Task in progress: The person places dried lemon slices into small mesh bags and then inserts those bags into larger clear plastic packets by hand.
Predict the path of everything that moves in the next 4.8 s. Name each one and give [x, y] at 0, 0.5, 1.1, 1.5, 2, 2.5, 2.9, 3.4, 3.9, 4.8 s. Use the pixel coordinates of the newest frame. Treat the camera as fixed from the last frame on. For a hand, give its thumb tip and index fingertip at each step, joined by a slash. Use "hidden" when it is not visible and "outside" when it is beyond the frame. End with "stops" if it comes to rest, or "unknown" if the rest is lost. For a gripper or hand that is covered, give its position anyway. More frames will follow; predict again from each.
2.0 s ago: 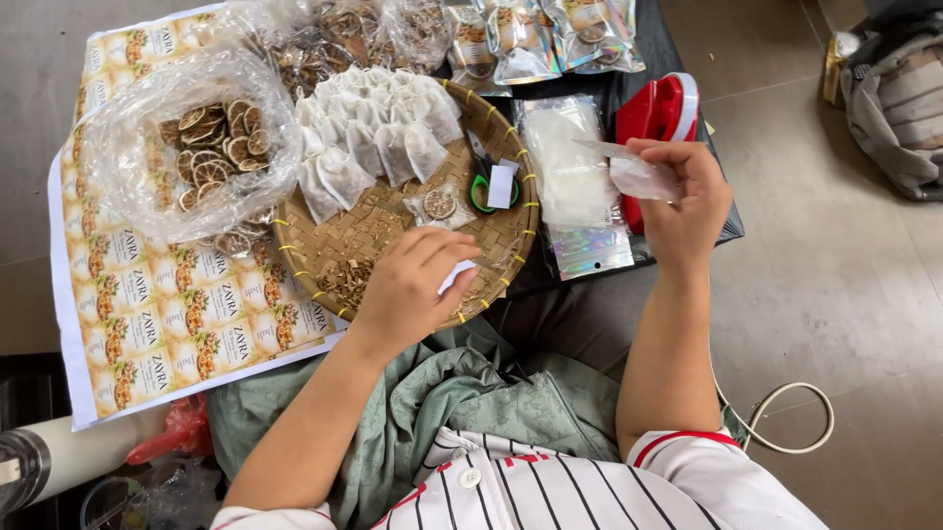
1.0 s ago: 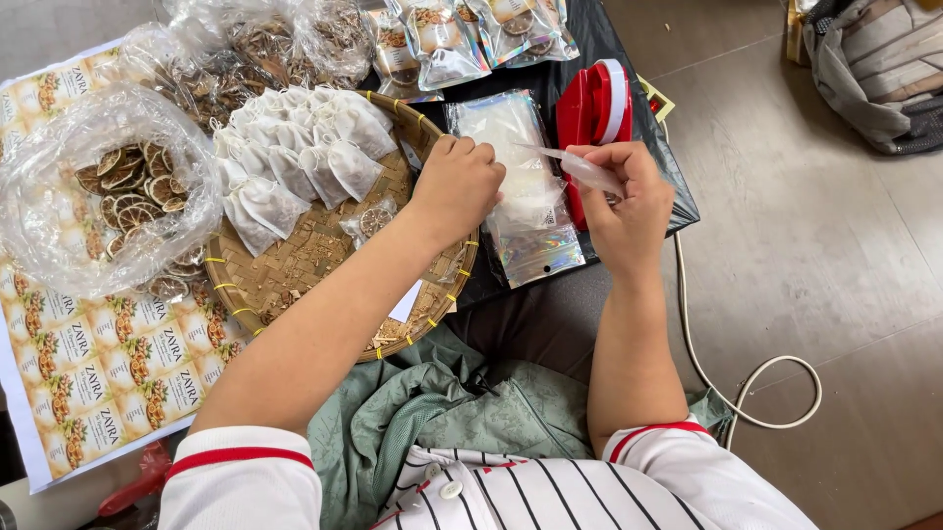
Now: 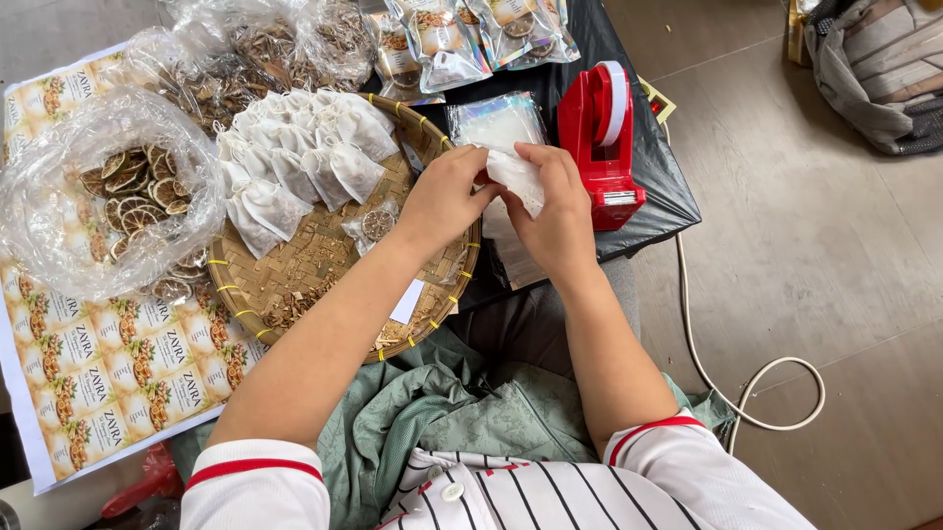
small clear dotted plastic packet: [511, 174] [504, 172] [483, 140] [394, 244] [334, 324] [318, 297] [322, 277] [315, 279] [322, 273] [305, 281]
bunch of small translucent packets: [522, 183] [544, 218] [511, 205] [506, 217] stops
left hand: [501, 189]/[491, 182] [485, 151]/[478, 152] [432, 146]/[425, 147] [335, 243]/[330, 245] [292, 301]/[276, 293] [317, 306]/[278, 278] [313, 306]/[286, 284] [294, 307]/[257, 280] [304, 314]/[266, 278] [333, 303]/[295, 284]
right hand: [508, 189]/[520, 147] [533, 195]/[530, 184] [499, 206]/[507, 170] [512, 198]/[505, 192] [339, 306]/[334, 296] [334, 284]/[340, 271] [338, 269]/[350, 255] [339, 264]/[353, 250] [350, 252]/[361, 245] [334, 284]/[341, 274]

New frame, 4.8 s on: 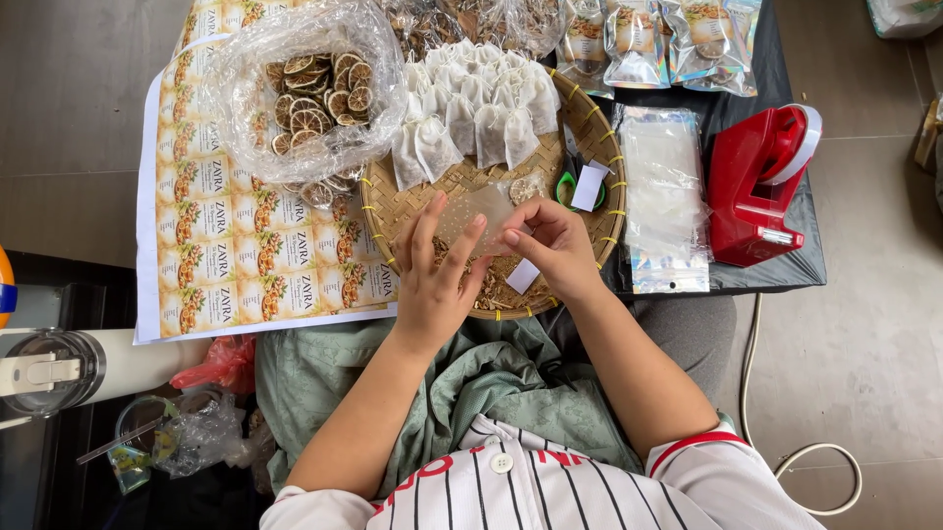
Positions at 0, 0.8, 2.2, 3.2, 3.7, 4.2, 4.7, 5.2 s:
small clear dotted plastic packet: [476, 221] [476, 231] [462, 242] [458, 275] [456, 262] [447, 255] [452, 252] [441, 231]
left hand: [487, 250]/[484, 219] [487, 253]/[496, 230] [468, 250]/[473, 257] [489, 326]/[472, 227] [482, 290]/[460, 226] [479, 280]/[446, 226] [474, 285]/[453, 223] [470, 255]/[434, 194]
right hand: [499, 232]/[505, 225] [502, 237]/[502, 233] [492, 246]/[494, 254] [495, 253]/[488, 266] [492, 253]/[489, 263] [485, 252]/[470, 248] [483, 247]/[472, 248] [547, 168]/[538, 135]

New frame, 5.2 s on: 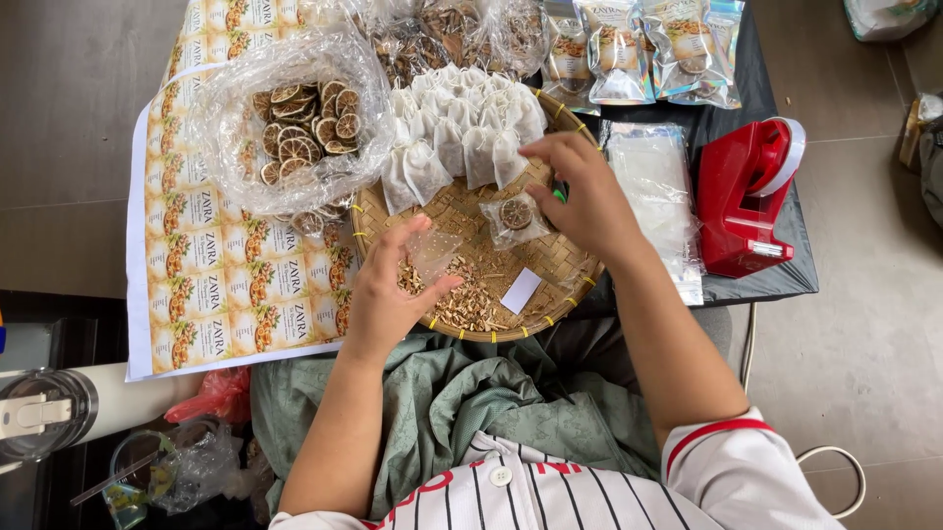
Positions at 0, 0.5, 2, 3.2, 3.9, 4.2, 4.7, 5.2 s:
small clear dotted plastic packet: [430, 253] [440, 225] [467, 235] [458, 231] [482, 238] [482, 240] [476, 239] [475, 243]
filled white mesh tea bag: [508, 159] [513, 149] [479, 234] [461, 231] [486, 240] [486, 241] [481, 239] [478, 246]
left hand: [460, 276]/[422, 217] [470, 250]/[421, 185] [477, 262]/[453, 195] [492, 271]/[448, 196] [295, 137]/[302, 130] [297, 163]/[292, 128] [290, 157]/[299, 152] [283, 130]/[279, 117]
right hand: [534, 187]/[523, 155] [526, 162]/[528, 143] [504, 238]/[488, 223] [493, 239]/[487, 231] [517, 227]/[515, 225] [521, 228]/[517, 221] [510, 227]/[506, 222] [505, 231]/[501, 230]

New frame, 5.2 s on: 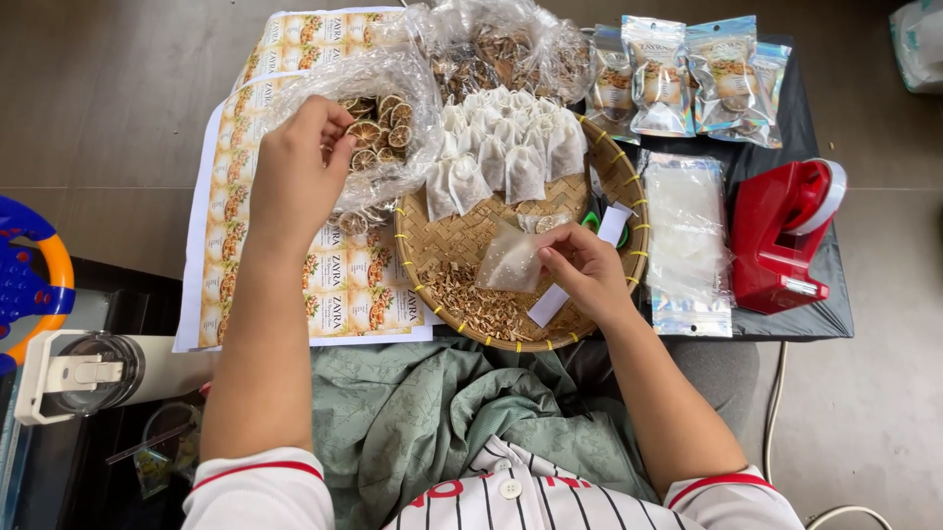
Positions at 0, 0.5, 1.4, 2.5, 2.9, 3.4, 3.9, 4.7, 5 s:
small clear dotted plastic packet: [511, 259] [525, 267] [524, 276] [529, 252] stops
filled white mesh tea bag: [514, 262] [526, 270] [523, 282] [521, 262] [522, 264] [518, 262] [521, 267] stops
dried lemon slice: [358, 134] [507, 226] [519, 246] [546, 239] [545, 254] [536, 258] [537, 263] [528, 259] [525, 264]
left hand: [349, 139]/[348, 127] [494, 233]/[490, 215] [510, 255]/[509, 236] [536, 289]/[514, 210] [528, 289]/[527, 224] [525, 287]/[526, 224] [531, 296]/[528, 244] [515, 291]/[528, 238] [517, 292]/[529, 235]
right hand: [542, 250]/[537, 249] [541, 251]/[537, 246] [537, 254]/[534, 251] [561, 241]/[564, 224] [550, 244]/[552, 233] [546, 245]/[547, 235] [550, 250]/[555, 239] [548, 257]/[551, 233] [544, 262]/[549, 239]

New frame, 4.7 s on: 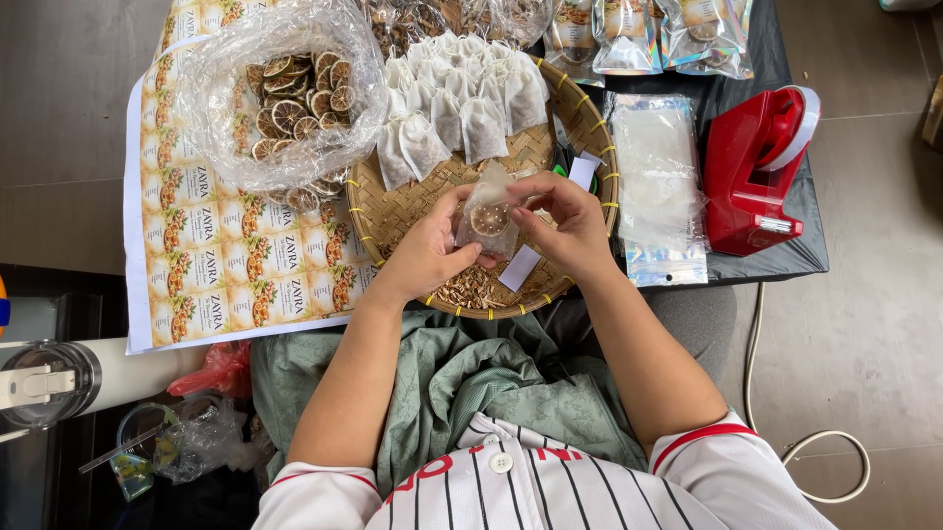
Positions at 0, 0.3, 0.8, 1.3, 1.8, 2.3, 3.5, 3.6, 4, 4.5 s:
filled white mesh tea bag: [483, 228] [482, 230] [483, 236] [484, 225] [485, 228] [484, 228] [482, 208] stops
left hand: [478, 253]/[487, 195] [481, 254]/[488, 192] [477, 257]/[494, 196] [472, 250]/[486, 190] [477, 250]/[487, 188] [478, 254]/[487, 187] [463, 225]/[464, 179] [464, 224]/[462, 180] [462, 224]/[463, 186] [465, 222]/[469, 185]
right hand: [510, 213]/[510, 187] [505, 218]/[507, 194] [498, 228]/[506, 203] [504, 214]/[513, 195] [504, 215]/[509, 202] [501, 220]/[502, 213] [520, 205]/[509, 188] [515, 207]/[509, 189] stops

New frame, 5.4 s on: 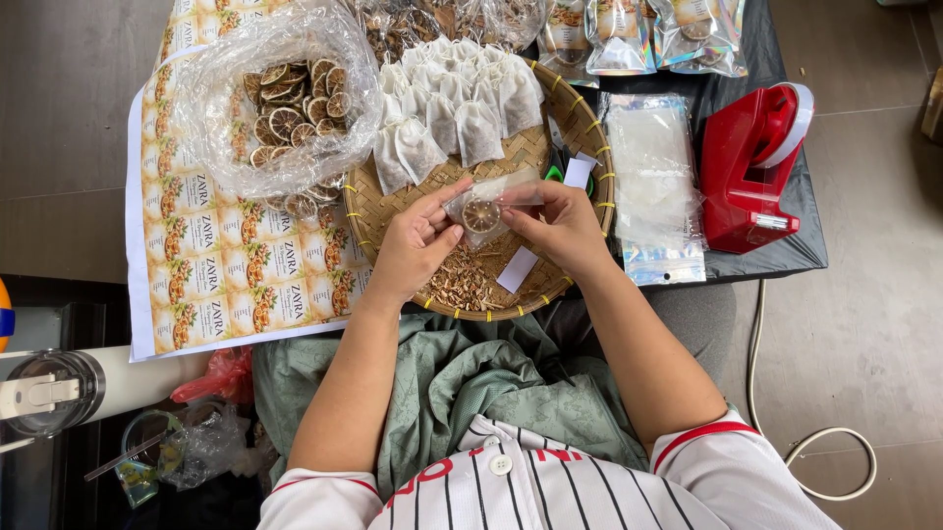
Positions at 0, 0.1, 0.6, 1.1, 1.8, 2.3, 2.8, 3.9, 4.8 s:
small clear dotted plastic packet: [485, 209] [485, 209] [481, 215] [480, 221] [477, 222] [481, 224] stops
dried lemon slice: [480, 215] [480, 215] [477, 222] [475, 236] [474, 241] stops
left hand: [467, 235]/[470, 186] [465, 236]/[469, 186] [468, 235]/[471, 190] [480, 241]/[468, 205] [476, 242]/[472, 193] [481, 239]/[478, 204] stops
right hand: [495, 215]/[496, 195] [494, 217]/[497, 195] [495, 220]/[489, 200] [503, 221]/[505, 188] [492, 231]/[493, 206] [494, 225]/[495, 205] [499, 219]/[491, 211] [544, 197]/[484, 219] [494, 226]/[496, 213]

